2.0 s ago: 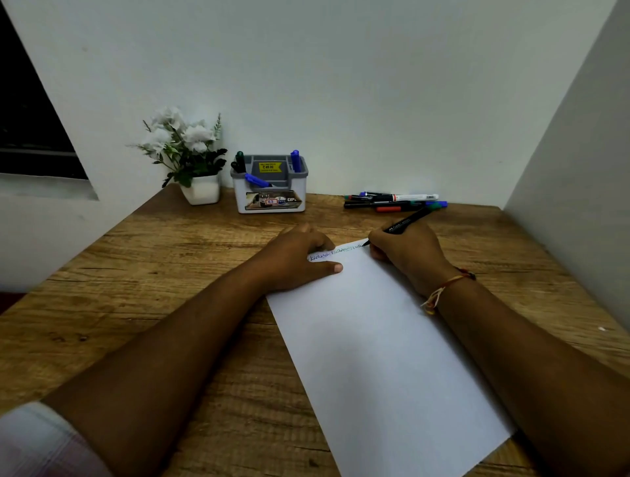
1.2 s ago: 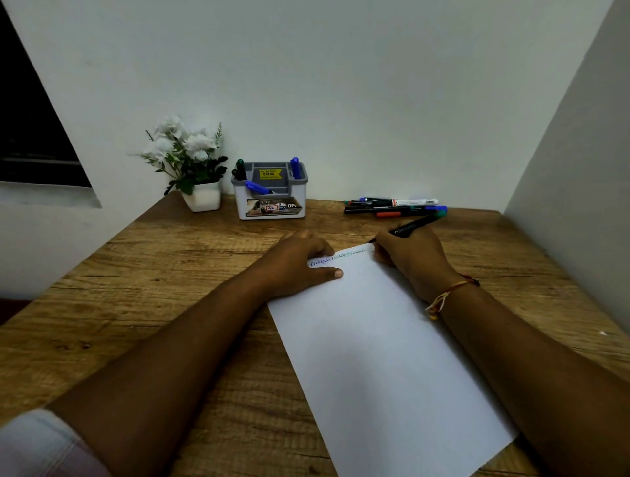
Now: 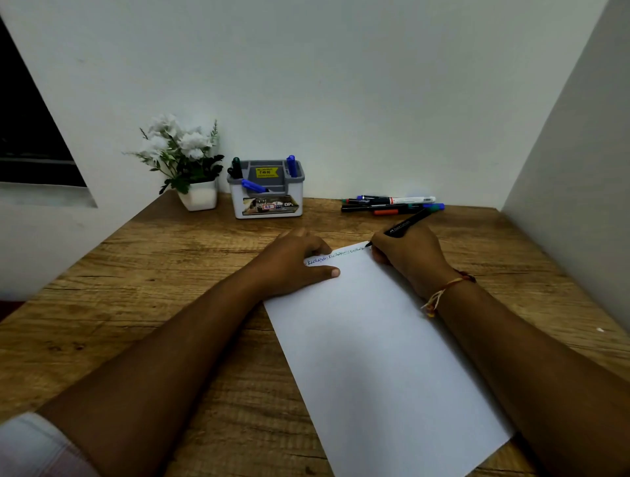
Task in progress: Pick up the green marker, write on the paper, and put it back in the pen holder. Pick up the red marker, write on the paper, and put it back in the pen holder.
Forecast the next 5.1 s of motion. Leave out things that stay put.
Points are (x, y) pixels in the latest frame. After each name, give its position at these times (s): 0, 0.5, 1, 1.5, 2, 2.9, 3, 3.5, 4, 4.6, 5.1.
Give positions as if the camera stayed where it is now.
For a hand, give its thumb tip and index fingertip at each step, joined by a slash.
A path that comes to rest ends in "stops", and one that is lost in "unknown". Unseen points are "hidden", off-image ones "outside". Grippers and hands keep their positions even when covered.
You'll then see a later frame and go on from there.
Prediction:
green marker: (402, 227) (405, 225) (407, 214) (358, 242) (351, 245) (344, 238) (344, 238) (314, 257) (345, 210) (316, 144) (299, 170)
green marker cap: hidden hidden (299, 217) (296, 225) (295, 224) (315, 224) (314, 224) (315, 217) (362, 181) (332, 127) (300, 169)
left hand: (337, 269)/(334, 250) (338, 269)/(334, 251) (311, 217)/(309, 215) (288, 197)/(303, 211) (290, 199)/(305, 215) (309, 199)/(324, 220) (307, 199)/(323, 220) (312, 212)/(322, 208) (307, 209)/(297, 199) (303, 223)/(298, 209) (307, 228)/(301, 210)
right hand: (379, 238)/(383, 256) (383, 237)/(385, 246) (379, 212)/(373, 212) (341, 235)/(327, 226) (333, 242)/(320, 228) (328, 238)/(327, 228) (327, 238)/(326, 228) (347, 249)/(317, 233) (349, 197)/(354, 204) (314, 144)/(319, 141) (367, 189)/(365, 182)

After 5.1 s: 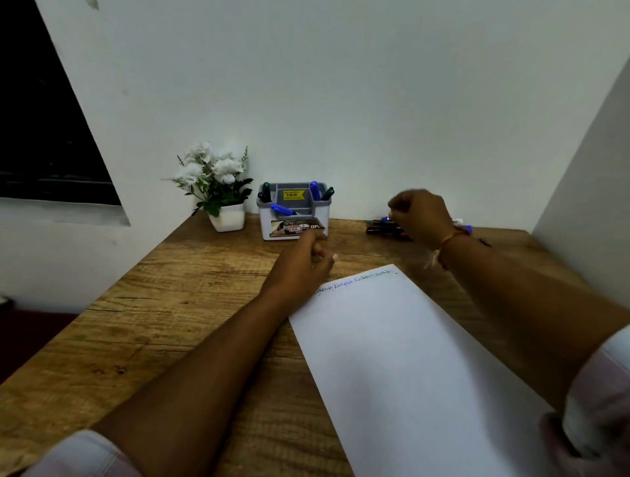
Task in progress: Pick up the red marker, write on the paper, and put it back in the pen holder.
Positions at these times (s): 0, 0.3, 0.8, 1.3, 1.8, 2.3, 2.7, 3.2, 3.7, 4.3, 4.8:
red marker: hidden hidden hidden (374, 240) (379, 260) (379, 261) (374, 286) (361, 260) (366, 266) (346, 280) (345, 278)
white sheet of paper: (411, 374) (411, 374) (411, 374) (419, 378) (433, 376) stops
red marker cap: hidden hidden hidden (368, 238) (371, 251) (370, 255) (319, 227) (307, 251) (297, 274) stops
left hand: (335, 253)/(329, 234) (338, 257)/(329, 239) (348, 274)/(346, 259) (367, 291)/(359, 280) (364, 247)/(370, 256) (360, 239)/(367, 256) (306, 212)/(318, 219) (321, 273)/(319, 278) (316, 298)/(321, 286) (302, 296)/(316, 286) (302, 296)/(316, 286)
right hand: (393, 213)/(391, 205) (411, 241)/(399, 231) (407, 245)/(397, 248) (371, 234)/(371, 240) (368, 259)/(361, 266) (362, 257)/(357, 268) (369, 277)/(356, 279) (342, 276)/(336, 284) (327, 283)/(330, 283) (315, 300)/(316, 300) (314, 298)/(316, 302)

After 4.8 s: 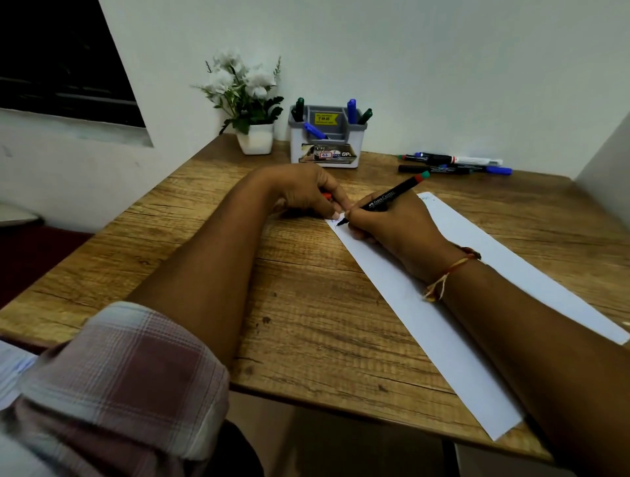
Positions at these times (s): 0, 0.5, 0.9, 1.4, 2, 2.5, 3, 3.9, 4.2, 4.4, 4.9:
red marker: (384, 198) (385, 199) (387, 197) (388, 198) (391, 196) (394, 195) (393, 196) (396, 195) stops
right hand: (349, 217)/(350, 222) (350, 219)/(352, 224) (350, 218)/(352, 223) (354, 214)/(355, 218) (356, 214)/(356, 220) (356, 206)/(360, 225) (359, 213)/(359, 219) (356, 204)/(360, 218) stops

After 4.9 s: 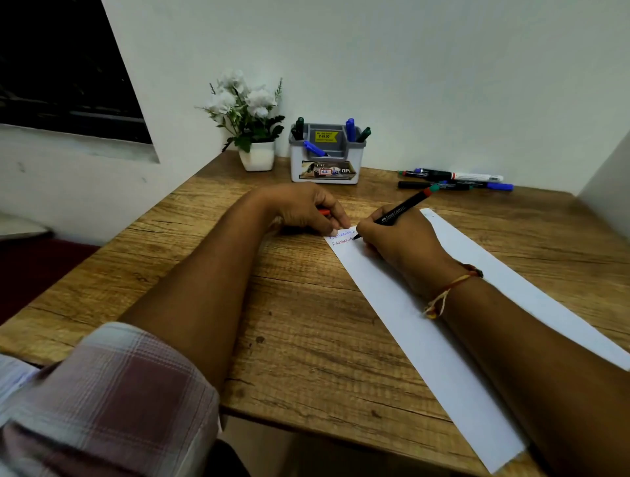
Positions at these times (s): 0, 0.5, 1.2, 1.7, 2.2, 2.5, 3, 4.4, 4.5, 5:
red marker: (397, 211) (398, 209) (388, 201) (368, 211) (361, 210) (364, 206) (381, 199) (318, 92) (315, 99) (313, 111)
red marker cap: (325, 212) (324, 212) (330, 186) (331, 183) (334, 178) (343, 175) (362, 181) (305, 68) (305, 75) (310, 104)
left hand: (332, 235)/(348, 226) (329, 234)/(346, 226) (330, 169)/(334, 175) (333, 167)/(337, 172) (337, 160)/(338, 167) (344, 161)/(343, 161) (361, 167)/(364, 171) (309, 76)/(302, 60) (311, 84)/(306, 72) (319, 102)/(314, 96)
right hand: (358, 222)/(360, 233) (363, 222)/(362, 228) (363, 193)/(361, 190) (359, 204)/(357, 186) (355, 210)/(358, 192) (360, 206)/(358, 189) (371, 195)/(374, 189) (361, 209)/(365, 181) (362, 209)/(366, 182) (359, 214)/(364, 186)

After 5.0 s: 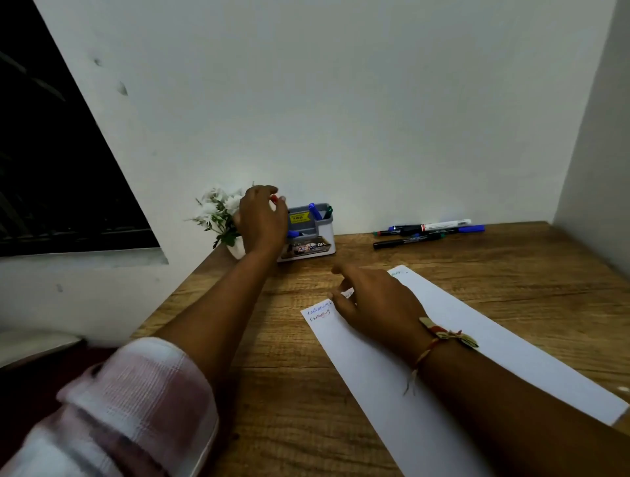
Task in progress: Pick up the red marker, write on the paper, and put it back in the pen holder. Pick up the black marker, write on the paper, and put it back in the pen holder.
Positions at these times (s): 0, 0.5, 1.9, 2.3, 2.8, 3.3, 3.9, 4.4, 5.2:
black marker: (408, 240) (408, 240) (352, 249) (359, 269) (362, 280) (371, 293) (369, 271) (366, 282) (365, 283)
black marker cap: (385, 244) (385, 244) (332, 245) (336, 261) (336, 273) (282, 261) (309, 287) stops
left hand: (281, 197)/(277, 192) (316, 288)/(319, 286) (318, 253)/(325, 271) (324, 254)/(344, 267) (327, 255)/(337, 267) (291, 250)/(296, 251) (329, 291)/(330, 293) (330, 295)/(331, 291) (329, 298)/(332, 293)
right hand: (326, 289)/(329, 261) (335, 284)/(337, 272) (339, 248)/(342, 261) (337, 267)/(330, 279) (343, 278)/(358, 300) (359, 274)/(344, 268) (342, 288)/(339, 294) (340, 301)/(339, 304) (340, 302)/(342, 308)

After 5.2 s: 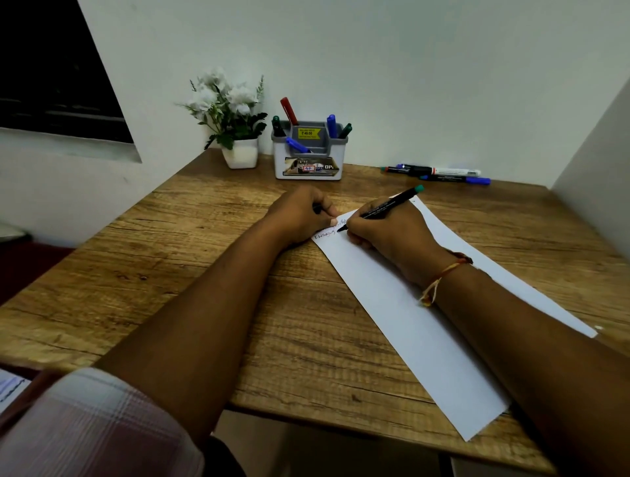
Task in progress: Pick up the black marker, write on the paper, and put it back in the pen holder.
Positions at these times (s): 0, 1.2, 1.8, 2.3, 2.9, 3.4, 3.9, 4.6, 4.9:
black marker: (382, 208) (386, 206) (388, 205) (391, 204) (391, 204) (393, 204) stops
right hand: (353, 224)/(352, 231) (358, 222)/(358, 230) (359, 222)/(363, 233) (363, 221)/(364, 233) (365, 221)/(368, 236) (364, 219)/(365, 232) (367, 219)/(366, 236) stops

